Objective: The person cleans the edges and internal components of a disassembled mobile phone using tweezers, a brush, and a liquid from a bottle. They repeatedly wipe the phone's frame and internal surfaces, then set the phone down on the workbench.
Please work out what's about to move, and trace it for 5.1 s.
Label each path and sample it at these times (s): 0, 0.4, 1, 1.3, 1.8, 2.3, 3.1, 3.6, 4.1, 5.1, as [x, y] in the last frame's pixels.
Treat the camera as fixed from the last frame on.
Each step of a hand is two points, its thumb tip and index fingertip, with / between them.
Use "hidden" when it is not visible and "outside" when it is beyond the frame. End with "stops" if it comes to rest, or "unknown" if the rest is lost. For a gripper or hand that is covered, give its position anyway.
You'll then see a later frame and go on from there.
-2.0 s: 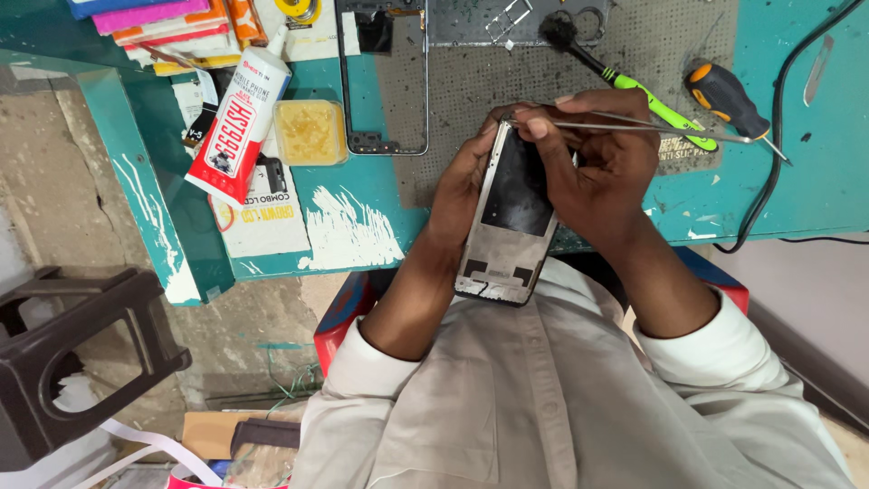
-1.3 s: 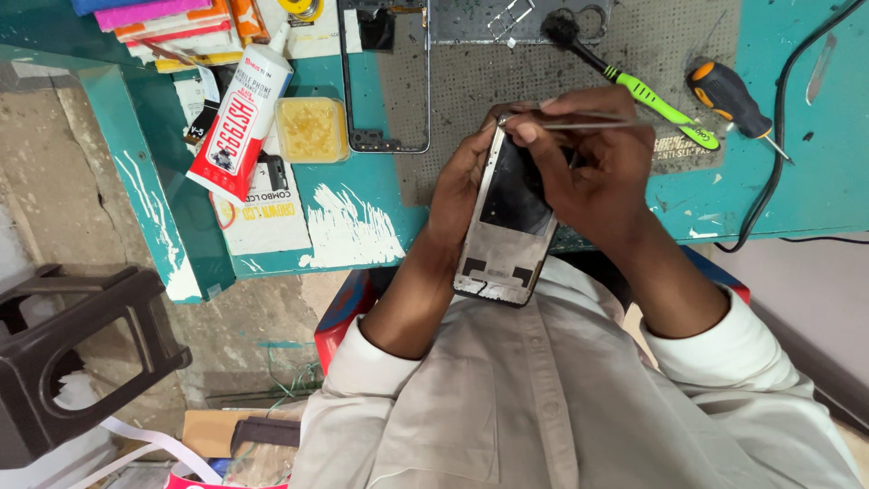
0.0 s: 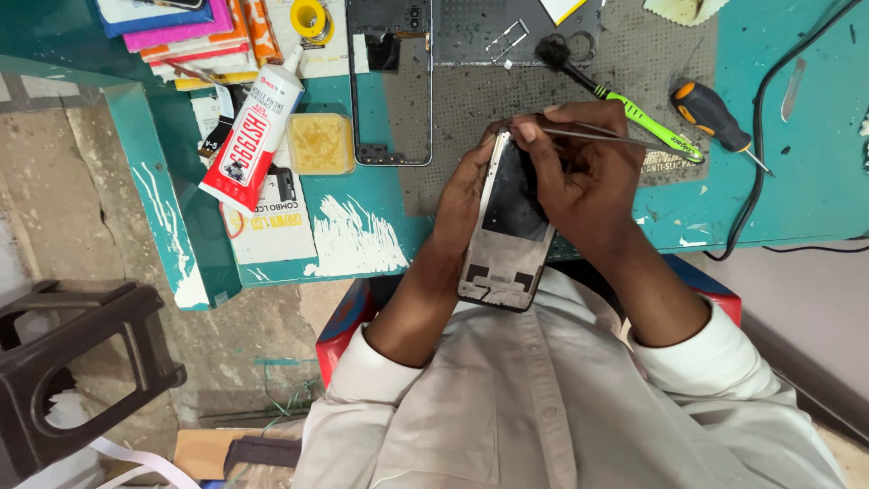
phone chassis with black and silver face: [511, 223] [507, 213] [441, 181] [446, 162] [468, 121] [464, 199] [479, 189] [489, 215] [500, 230] [501, 222]
metal tweezers: [604, 137] [790, 95] [581, 110] [591, 102] [632, 126] stops
green and black toothbrush: [621, 102] [621, 102] [621, 102] [621, 102] [621, 102] [621, 102] [623, 64] [628, 112] [621, 133] [659, 98]
left hand: [486, 141]/[523, 125] [481, 134]/[521, 114] [560, 166]/[566, 129] [531, 148]/[545, 123] [490, 126]/[497, 83] [392, 109]/[444, 72] [428, 102]/[471, 66] [442, 136]/[500, 83] [500, 193]/[505, 99] [503, 209]/[507, 91]
right hand: [528, 133]/[549, 116] [650, 95]/[640, 83] [568, 130]/[581, 107] [578, 122]/[603, 102] [679, 126]/[688, 111] [593, 145]/[612, 126] [633, 114]/[644, 58] [617, 121]/[618, 92] [574, 140]/[580, 104] [614, 114]/[629, 83]

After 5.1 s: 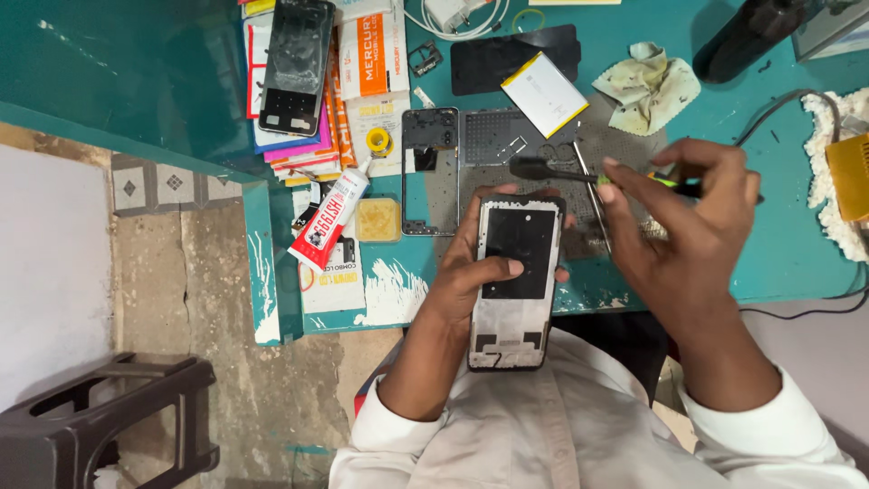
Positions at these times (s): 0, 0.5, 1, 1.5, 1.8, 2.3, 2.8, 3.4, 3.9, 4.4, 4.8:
phone chassis with black and silver face: [516, 284] [508, 271] [496, 233] [479, 207] [495, 222] [463, 201] [441, 189] [449, 199] [461, 210] [501, 216] [581, 211]
green and black toothbrush: [618, 179] [638, 185] [608, 215] [669, 232] [537, 200] [535, 268] [580, 265] [674, 142] [655, 138] stops
left hand: [516, 272]/[516, 183] [508, 258]/[494, 172] [477, 222]/[450, 140] [459, 202]/[416, 130] [398, 178]/[449, 153] [362, 166]/[398, 131] [334, 156]/[372, 107] [346, 162]/[379, 138] [364, 160]/[396, 149] [408, 162]/[444, 144] [505, 216]/[505, 192]
right hand: [597, 196]/[603, 173] [626, 187]/[635, 168] [599, 227]/[600, 205] [659, 242]/[658, 220] [557, 225]/[536, 186] [547, 298]/[514, 258] [600, 284]/[579, 251] [707, 194]/[694, 131] [649, 168]/[652, 138] [568, 280]/[560, 238] [643, 199]/[627, 194]

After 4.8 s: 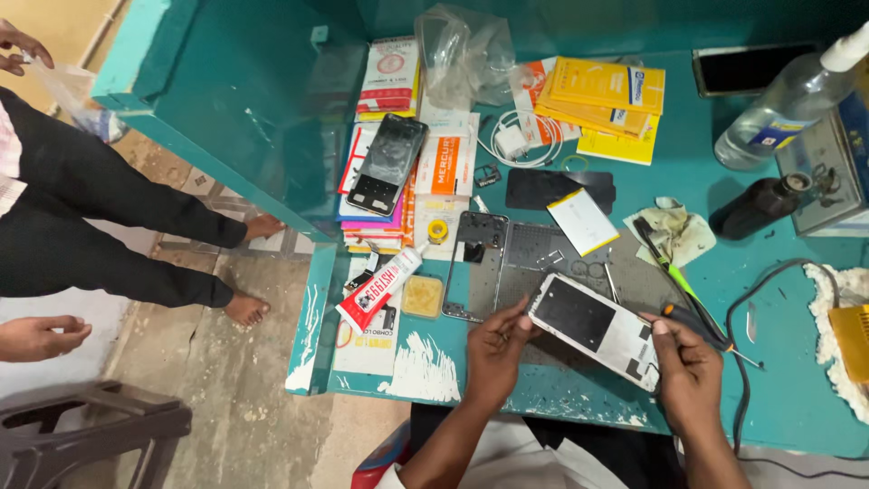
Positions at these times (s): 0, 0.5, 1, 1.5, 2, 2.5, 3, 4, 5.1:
phone chassis with black and silver face: [599, 330] [598, 332] [606, 329] [605, 345] stops
left hand: [527, 320]/[529, 298] [527, 321]/[530, 309] [524, 314]/[529, 298] [505, 306]/[501, 287] [506, 309]/[493, 300] [511, 307]/[495, 297] [508, 309]/[495, 297] [507, 304]/[499, 294] [513, 303]/[518, 288]
right hand: [659, 331]/[643, 323] [657, 330]/[643, 322] [669, 333]/[662, 320] [682, 387]/[682, 353] [685, 389]/[686, 357] [692, 388]/[690, 355] [693, 392]/[691, 356] [678, 386]/[678, 352] [671, 374]/[666, 338]

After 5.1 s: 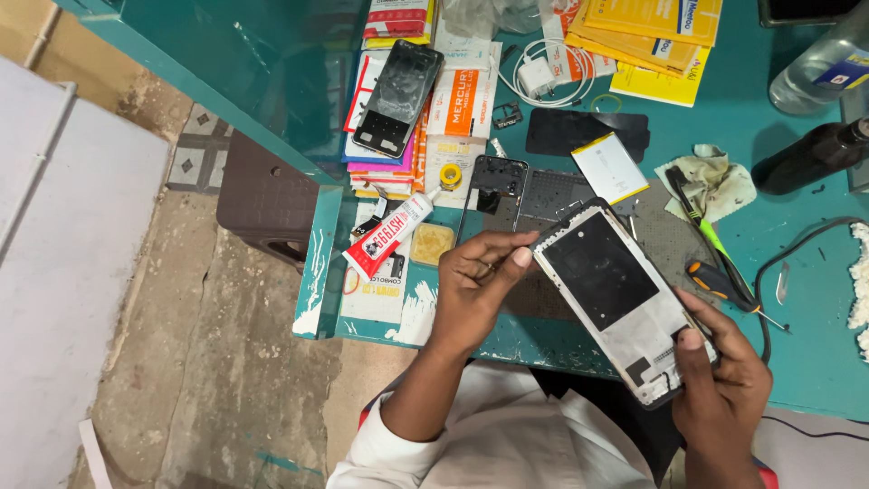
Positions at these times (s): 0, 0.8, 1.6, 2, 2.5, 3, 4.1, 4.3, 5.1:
phone chassis with black and silver face: [625, 302] [609, 301] [594, 294] [578, 273] [566, 259] [526, 264] [554, 244] [548, 250] [514, 264]
left hand: [526, 255]/[532, 240] [512, 252]/[522, 236] [515, 243]/[525, 218] [546, 290]/[508, 201] [532, 283]/[486, 197] [430, 234]/[528, 194] [542, 223]/[574, 205] [479, 219]/[548, 183] [417, 249]/[508, 192]
right hand: [686, 332]/[684, 296] [670, 336]/[675, 299] [653, 347]/[651, 299] [627, 354]/[648, 294] [625, 352]/[635, 306] [554, 367]/[567, 333] [580, 289]/[583, 284] [574, 322]/[612, 271] [586, 289]/[593, 284]

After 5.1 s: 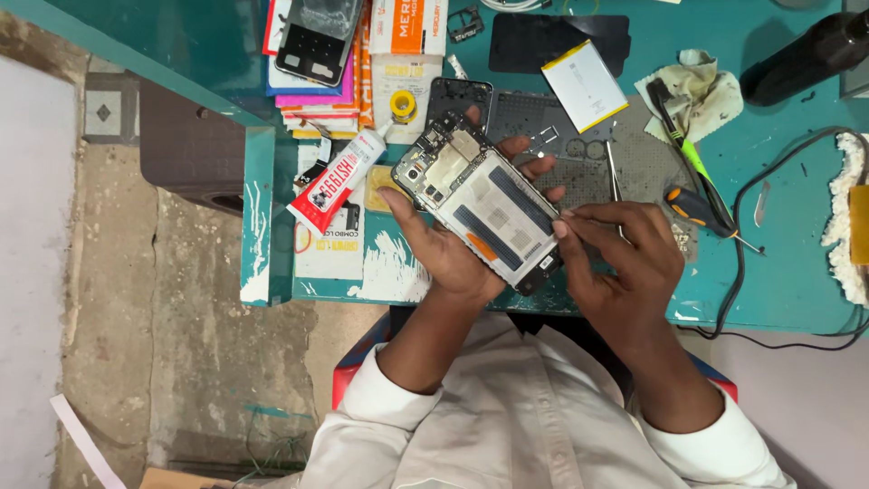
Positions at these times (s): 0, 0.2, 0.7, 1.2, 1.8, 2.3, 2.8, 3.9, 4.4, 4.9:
phone chassis with black and silver face: [483, 202] [485, 201] [559, 190] [567, 214] [521, 263] [501, 255] [508, 241] [480, 249] stops
dark brown bottle: [804, 61] [804, 61] [804, 61] [804, 61] [804, 61] [804, 61] [804, 61] [756, 234] [751, 251] [747, 251]
left hand: [374, 195]/[472, 120] [378, 194]/[477, 121] [496, 186]/[490, 148] [500, 188]/[499, 156] [476, 279]/[486, 195] [493, 283]/[505, 219] [521, 293]/[477, 177] [500, 317]/[417, 180] [498, 318]/[415, 175] [493, 315]/[413, 174]
right hand: [560, 224]/[567, 218] [559, 227]/[565, 213] [598, 258]/[616, 225] [615, 274]/[616, 241] [584, 283]/[565, 259] [573, 290]/[554, 264] [619, 263]/[616, 238] [697, 240]/[820, 197] [733, 251]/[759, 240] [738, 262]/[737, 256]

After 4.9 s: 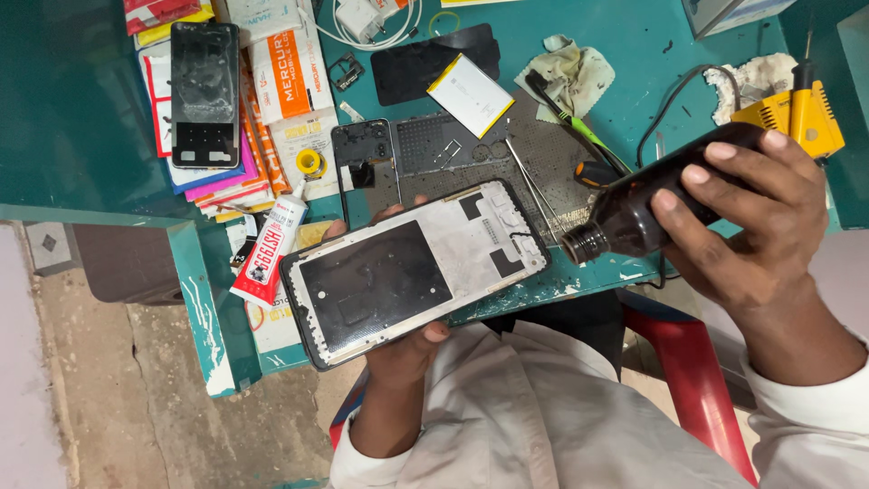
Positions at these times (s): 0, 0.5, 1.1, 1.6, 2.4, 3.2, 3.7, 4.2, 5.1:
phone chassis with black and silver face: [414, 273] [417, 273] [423, 279] [427, 283] [440, 251] [439, 275] [440, 277] [439, 277] [420, 278]
metal tweezers: [535, 190] [535, 190] [535, 190] [535, 190] [535, 190] [558, 178] [641, 209] [590, 193] [544, 259]
dark brown bottle: [661, 197] [660, 184] [655, 172] [642, 162] [598, 51] hidden hidden hidden hidden
left hand: [441, 334]/[337, 222] [442, 336]/[341, 221] [442, 345]/[349, 221] [444, 351]/[358, 224] [481, 263]/[424, 205] [489, 277]/[446, 225] [489, 277]/[448, 229] [489, 277]/[444, 227] [476, 282]/[427, 222]
right hand: [660, 208]/[653, 205] [657, 196]/[650, 190] [647, 182]/[640, 181] [633, 169]/[627, 150] unknown

